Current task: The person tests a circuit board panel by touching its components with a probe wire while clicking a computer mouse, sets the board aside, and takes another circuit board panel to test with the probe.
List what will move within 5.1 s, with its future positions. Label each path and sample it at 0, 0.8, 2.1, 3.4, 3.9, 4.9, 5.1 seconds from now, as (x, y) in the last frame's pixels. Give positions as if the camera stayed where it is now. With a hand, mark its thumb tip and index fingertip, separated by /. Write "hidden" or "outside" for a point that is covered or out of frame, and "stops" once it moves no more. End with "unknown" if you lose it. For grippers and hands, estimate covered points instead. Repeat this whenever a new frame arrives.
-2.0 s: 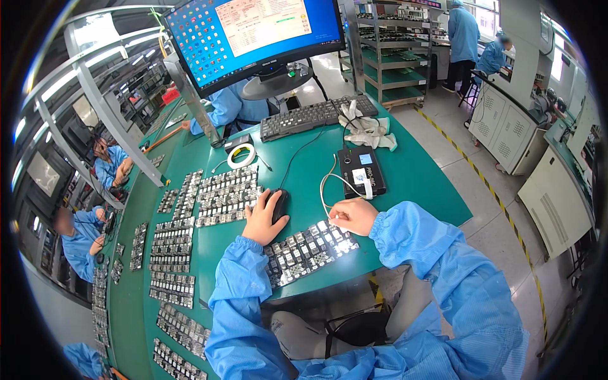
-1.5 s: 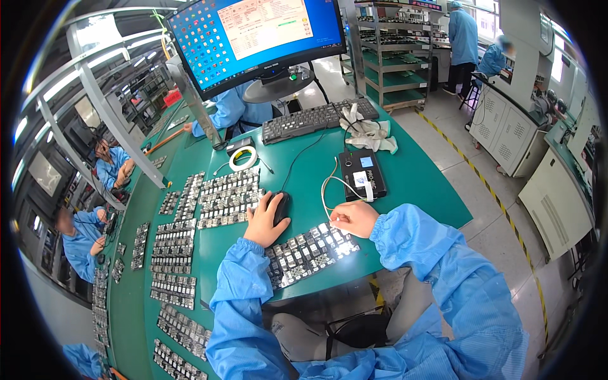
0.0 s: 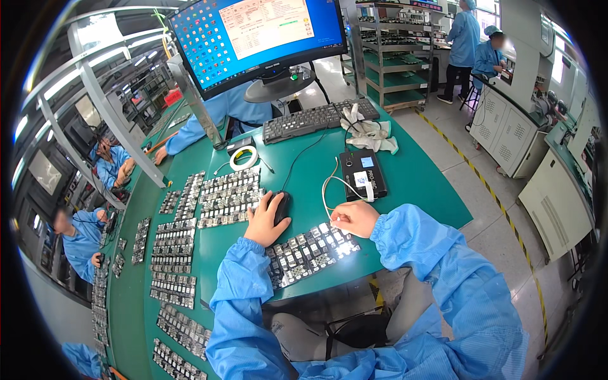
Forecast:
white probe wire: (324, 187) (248, 101) (225, 86) stops
right hand: (333, 224)/(335, 219) (249, 118)/(252, 117) (221, 99)/(224, 99) (226, 98)/(228, 96) stops

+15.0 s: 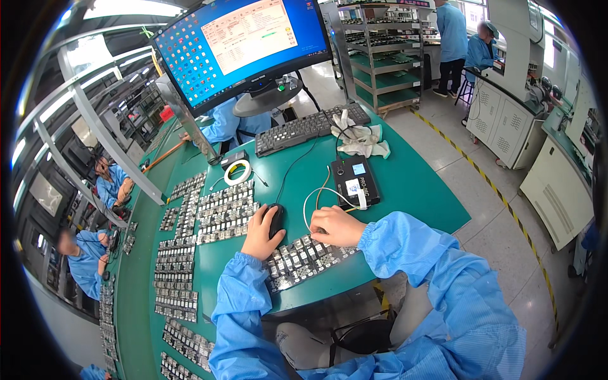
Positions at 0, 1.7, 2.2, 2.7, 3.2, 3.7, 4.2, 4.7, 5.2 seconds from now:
black circuit board panel: (308, 260) (308, 260) (308, 260) (308, 260) (308, 260) (316, 252) (319, 252) (321, 254) (324, 253)

